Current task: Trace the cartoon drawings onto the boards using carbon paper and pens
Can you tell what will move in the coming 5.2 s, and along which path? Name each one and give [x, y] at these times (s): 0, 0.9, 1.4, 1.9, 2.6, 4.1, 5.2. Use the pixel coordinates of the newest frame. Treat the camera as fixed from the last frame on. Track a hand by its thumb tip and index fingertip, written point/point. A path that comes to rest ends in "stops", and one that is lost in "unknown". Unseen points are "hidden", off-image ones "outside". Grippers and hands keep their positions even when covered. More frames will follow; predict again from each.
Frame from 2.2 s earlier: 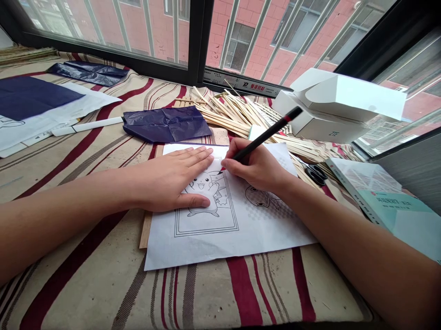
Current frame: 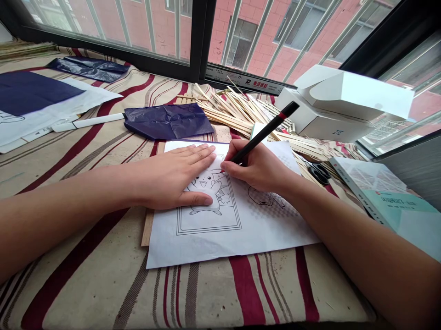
black and red pen: [260, 137] [270, 133] [262, 136] [261, 135] [261, 139] [269, 133] [253, 141]
right hand: [221, 168]/[230, 166] [224, 160]/[236, 160] [221, 161]/[231, 162] [223, 161]/[232, 162] [221, 164]/[230, 166] [216, 157]/[230, 158] [213, 166]/[222, 167]

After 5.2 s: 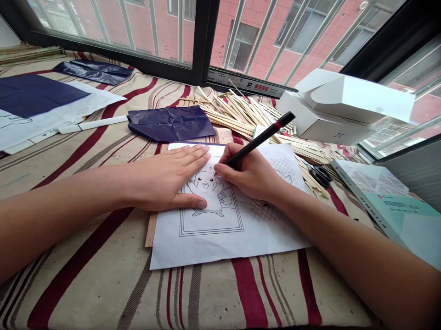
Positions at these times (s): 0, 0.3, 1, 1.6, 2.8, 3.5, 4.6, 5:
black and red pen: [255, 144] [255, 143] [255, 144] [256, 145] [255, 147] [257, 145] [259, 142] [346, 139]
right hand: [215, 168]/[225, 169] [216, 170]/[226, 170] [216, 174]/[227, 173] [216, 175]/[227, 173] [216, 179]/[227, 175] [215, 175]/[228, 173] [219, 173]/[232, 171] [246, 147]/[256, 149]

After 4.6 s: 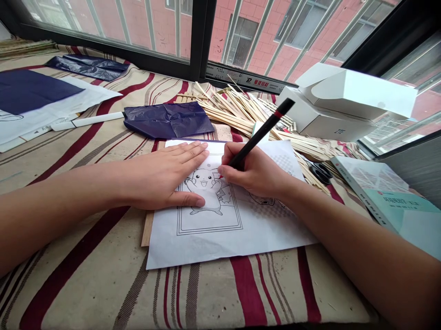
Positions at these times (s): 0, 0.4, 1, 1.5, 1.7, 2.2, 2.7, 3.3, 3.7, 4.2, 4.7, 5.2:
black and red pen: [258, 138] [350, 132] [278, 171] [277, 175] [278, 174] [279, 173] [281, 175] [279, 178] [282, 173] [288, 171] [289, 168] [286, 174]
right hand: [217, 170]/[230, 168] [244, 143]/[255, 144] [220, 179]/[229, 181] [218, 181]/[229, 183] [218, 181]/[229, 184] [219, 180]/[230, 182] [221, 179]/[232, 183] [218, 182]/[229, 185] [222, 178]/[233, 182] [229, 173]/[237, 179] [232, 172]/[241, 177] [226, 175]/[236, 181]

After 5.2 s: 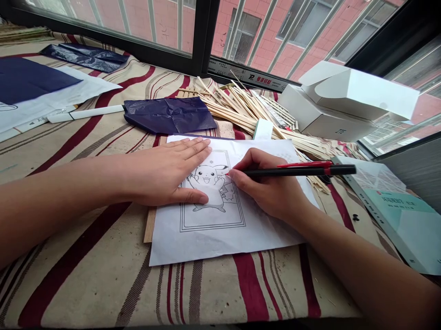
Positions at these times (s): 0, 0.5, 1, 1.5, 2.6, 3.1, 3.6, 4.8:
black and red pen: [291, 171] [282, 163] [280, 163] [279, 165] [280, 168] [278, 167] [279, 167] [283, 168]
right hand: [230, 172]/[240, 179] [220, 175]/[232, 173] [221, 175]/[231, 177] [220, 175]/[230, 178] [222, 179]/[232, 182] [219, 178]/[229, 181] [220, 178]/[230, 181] [223, 177]/[233, 181]

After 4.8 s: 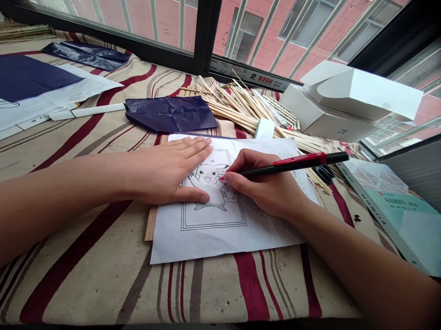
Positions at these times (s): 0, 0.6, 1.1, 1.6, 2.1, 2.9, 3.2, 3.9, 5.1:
right hand: [224, 176]/[235, 180] [224, 177]/[234, 181] [219, 184]/[231, 185] [219, 184]/[231, 187] [222, 179]/[233, 182] [222, 181]/[233, 184] [222, 180]/[232, 183] [224, 178]/[235, 182] [224, 177]/[236, 181]

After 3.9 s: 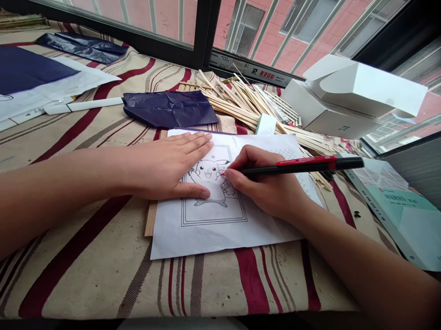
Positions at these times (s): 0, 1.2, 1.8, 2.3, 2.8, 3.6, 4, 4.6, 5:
black and red pen: [292, 168] [289, 165] [284, 164] [283, 162] [282, 164] [281, 163] [283, 162] [287, 166] [287, 172]
right hand: [224, 173]/[236, 177] [225, 172]/[237, 175] [226, 171]/[237, 175] [227, 169]/[237, 174] [226, 169]/[236, 174] [228, 168]/[238, 173] [230, 169]/[240, 174] [232, 175]/[241, 179] [229, 181]/[241, 184]

